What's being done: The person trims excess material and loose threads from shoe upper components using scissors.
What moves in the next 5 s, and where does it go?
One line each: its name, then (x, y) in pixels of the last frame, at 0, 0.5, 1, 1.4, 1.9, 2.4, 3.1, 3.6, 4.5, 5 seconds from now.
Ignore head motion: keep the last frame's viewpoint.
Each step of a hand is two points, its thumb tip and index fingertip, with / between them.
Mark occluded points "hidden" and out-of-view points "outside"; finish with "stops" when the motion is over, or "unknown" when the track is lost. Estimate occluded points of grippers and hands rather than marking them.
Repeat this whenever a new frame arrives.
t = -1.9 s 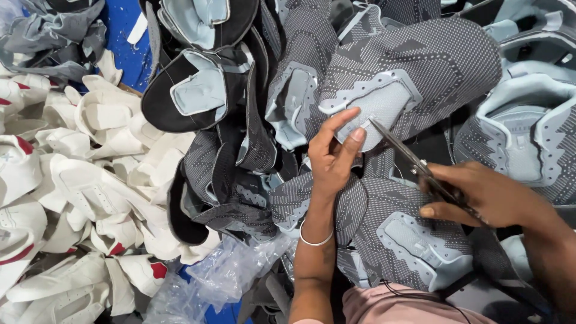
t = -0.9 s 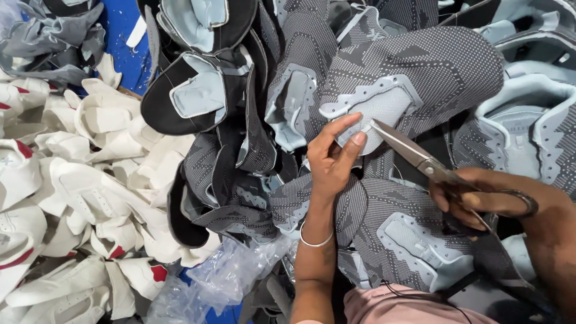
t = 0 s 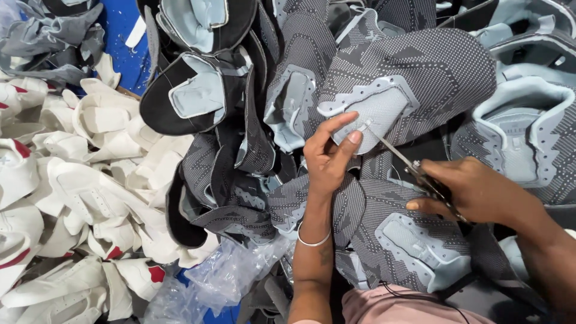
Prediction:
large metal scissors: (418, 169) (421, 165) (421, 168) (425, 166) (415, 168) (415, 167) (417, 163) (428, 156) (439, 159) (450, 152)
grey knit shoe upper with pale blue tongue: (403, 86) (402, 82) (404, 85) (401, 87) (404, 87) (417, 79) (400, 78) (426, 97) (426, 105) (425, 105)
left hand: (358, 135)/(352, 115) (357, 134)/(350, 113) (357, 135)/(351, 116) (357, 137)/(351, 116) (359, 137)/(353, 117) (364, 141)/(358, 119) (374, 154)/(350, 132) (368, 153)/(340, 110) (362, 146)/(342, 107) (371, 154)/(357, 121)
right hand: (410, 212)/(420, 183) (454, 190)/(435, 202) (448, 204)/(428, 201) (459, 197)/(435, 203) (428, 209)/(416, 198) (437, 204)/(419, 202) (410, 180)/(439, 152) (420, 179)/(447, 143) (445, 178)/(471, 144) (423, 195)/(429, 175)

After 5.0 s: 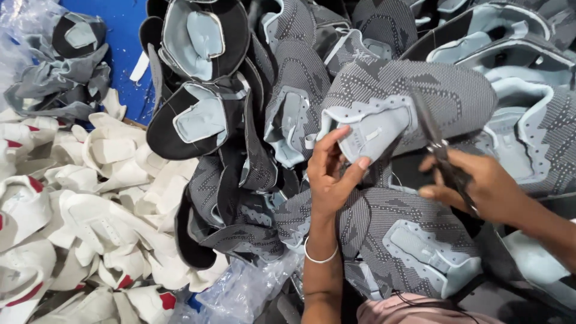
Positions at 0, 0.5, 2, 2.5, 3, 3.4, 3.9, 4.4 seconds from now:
large metal scissors: (439, 150) (403, 177) (400, 167) (394, 170) (416, 164) (489, 170) (503, 103) (543, 94)
grey knit shoe upper with pale blue tongue: (405, 108) (395, 105) (386, 107) (390, 106) (391, 106) (393, 102) (425, 135) (454, 107)
left hand: (361, 158)/(345, 129) (334, 142)/(331, 140) (341, 130)/(340, 129) (343, 134)/(339, 133) (323, 138)/(321, 133) (325, 142)/(318, 132) (369, 140)/(344, 120) (430, 174)/(406, 112)
right hand: (419, 194)/(424, 174) (436, 213)/(413, 213) (429, 191)/(411, 205) (413, 197)/(406, 207) (400, 192)/(419, 167) (439, 171)/(458, 155) (457, 158)/(456, 124) (485, 130)/(476, 108)

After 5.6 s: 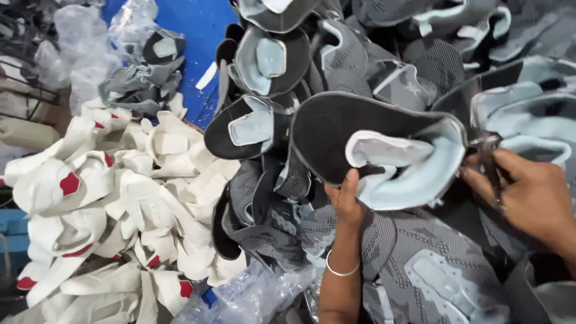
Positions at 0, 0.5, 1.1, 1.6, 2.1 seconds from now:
large metal scissors: (487, 157) (467, 168) (452, 177) (489, 211) (489, 211)
grey knit shoe upper with pale blue tongue: (380, 151) (419, 208) (117, 124) (195, 98) (195, 98)
left hand: (350, 173)/(344, 156) (369, 196)/(375, 186) (182, 194)/(180, 176) (425, 202)/(423, 195) (423, 201)/(426, 196)
right hand: (464, 182)/(482, 156) (474, 181)/(489, 178) (465, 215)/(474, 190) outside outside

